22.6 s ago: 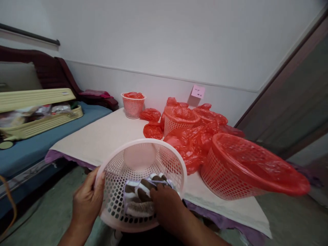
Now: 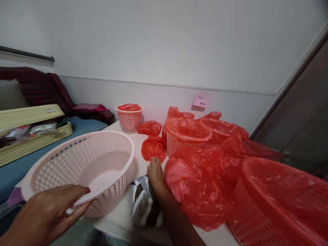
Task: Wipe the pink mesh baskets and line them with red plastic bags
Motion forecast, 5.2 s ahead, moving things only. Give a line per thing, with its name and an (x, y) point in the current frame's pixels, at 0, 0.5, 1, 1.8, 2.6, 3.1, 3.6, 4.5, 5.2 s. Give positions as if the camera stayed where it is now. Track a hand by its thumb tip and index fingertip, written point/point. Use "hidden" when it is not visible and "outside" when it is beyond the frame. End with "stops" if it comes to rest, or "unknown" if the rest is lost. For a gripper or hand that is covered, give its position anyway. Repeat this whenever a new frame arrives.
pale pink mesh basket: (87, 172) (86, 174) (86, 175) (65, 201) (43, 224) stops
red plastic bag: (154, 148) (151, 148) (149, 159) (167, 174) outside outside outside (104, 170) (104, 161)
right hand: (152, 164)/(151, 159) (154, 194)/(161, 178) (152, 179)/(151, 185) (173, 223)/(171, 210) (136, 217)/(156, 171) outside/(149, 228) unknown

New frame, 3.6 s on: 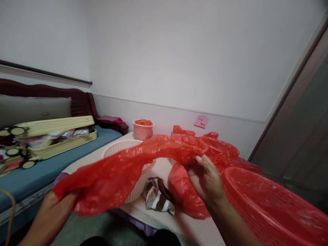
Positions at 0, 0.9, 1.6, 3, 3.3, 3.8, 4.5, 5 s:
pale pink mesh basket: (127, 171) (127, 171) (127, 171) (128, 173) (124, 174) (121, 185) (122, 183) (122, 187)
red plastic bag: (126, 171) (141, 155) (140, 152) (134, 165) (129, 179) (127, 186) (112, 201) (121, 198)
left hand: (84, 181)/(87, 181) (125, 158)/(127, 160) (135, 164)/(129, 161) (112, 177)/(109, 178) (100, 160)/(99, 160) (116, 157)/(118, 154) (113, 166)/(112, 161) (131, 156)/(129, 157)
right hand: (196, 156)/(194, 153) (143, 178)/(140, 176) (133, 183)/(132, 182) (156, 164)/(157, 158) (155, 172)/(152, 169) (156, 175)/(153, 175) (156, 176)/(153, 178) (153, 179)/(152, 181)

